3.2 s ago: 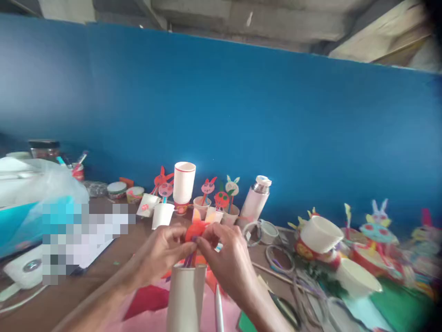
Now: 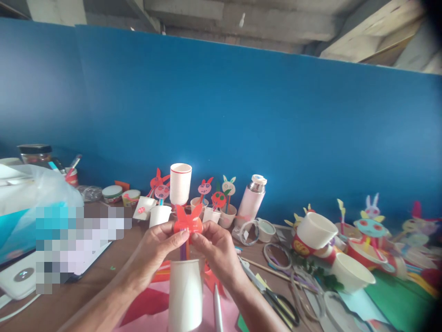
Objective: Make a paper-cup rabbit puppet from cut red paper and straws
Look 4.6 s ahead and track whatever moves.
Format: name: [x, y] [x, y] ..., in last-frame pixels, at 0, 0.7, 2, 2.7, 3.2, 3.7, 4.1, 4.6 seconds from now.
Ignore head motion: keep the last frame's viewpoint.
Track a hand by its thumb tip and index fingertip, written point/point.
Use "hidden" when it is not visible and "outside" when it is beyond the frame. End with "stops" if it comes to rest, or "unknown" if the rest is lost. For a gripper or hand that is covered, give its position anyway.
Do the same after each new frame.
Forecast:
paper-cup puppet with red rabbit head and straws: [186, 269] [187, 265] [187, 265] [182, 289] [189, 272] [190, 259] [188, 244] [200, 250]
left hand: [191, 230]/[200, 224] [188, 226]/[197, 223] [185, 228]/[189, 229] [180, 246]/[179, 255] [190, 233]/[191, 237] [187, 228]/[189, 233] [181, 255]/[199, 249] [199, 281]/[214, 259]
right hand: [193, 234]/[194, 239] [203, 223]/[195, 236] [198, 229]/[193, 230] [196, 240]/[190, 234] [198, 232]/[196, 237] [207, 224]/[206, 231] [223, 245]/[218, 279] [213, 266]/[216, 281]

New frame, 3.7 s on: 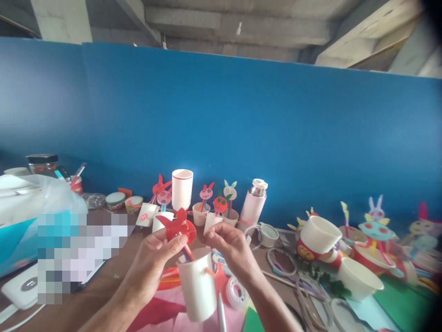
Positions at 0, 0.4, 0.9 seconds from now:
paper-cup puppet with red rabbit head and straws: [193, 266] [191, 251] [202, 257]
left hand: [189, 235]/[191, 240] [184, 262]/[201, 256] [202, 287]/[216, 265]
right hand: [209, 230]/[208, 237] [225, 251]/[221, 286] [215, 272]/[219, 288]

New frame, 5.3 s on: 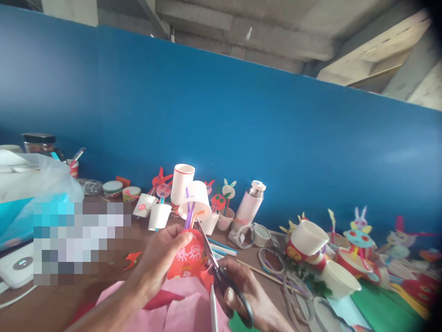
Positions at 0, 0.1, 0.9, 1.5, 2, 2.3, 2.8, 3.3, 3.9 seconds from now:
paper-cup puppet with red rabbit head and straws: [191, 221] [191, 222] [192, 221] [193, 222] [193, 221] [190, 218] [180, 208] [178, 207] [187, 220]
black-handled scissors: [221, 276] [221, 276] [223, 276] [223, 275] [224, 275] [228, 272] [244, 282] [272, 295] hidden
left hand: [194, 234]/[196, 238] [194, 234]/[195, 238] [195, 233]/[193, 237] [194, 233]/[188, 238] [193, 232]/[188, 237] [192, 227]/[189, 234] [184, 219]/[185, 224] [184, 217]/[186, 218] [191, 227]/[193, 228]
right hand: [226, 297]/[211, 275] [226, 297]/[211, 275] [229, 295]/[212, 280] [230, 294]/[214, 286] [231, 294]/[216, 284] [242, 294]/[223, 283] [248, 291]/[237, 277] [279, 306]/[269, 288] [252, 287]/[246, 274]

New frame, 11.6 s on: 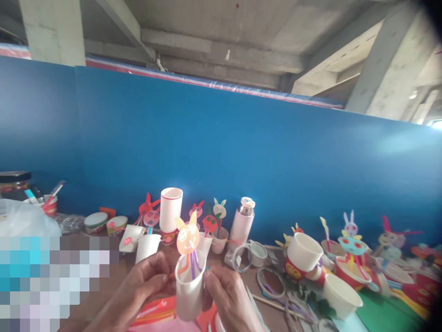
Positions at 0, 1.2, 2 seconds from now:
paper-cup puppet with red rabbit head and straws: [190, 272] [180, 282] [178, 283]
left hand: [176, 276]/[167, 280] [161, 283]/[168, 269] [170, 277]/[179, 260]
right hand: [206, 268]/[209, 305] [198, 283]/[201, 306] [191, 290]/[195, 313]

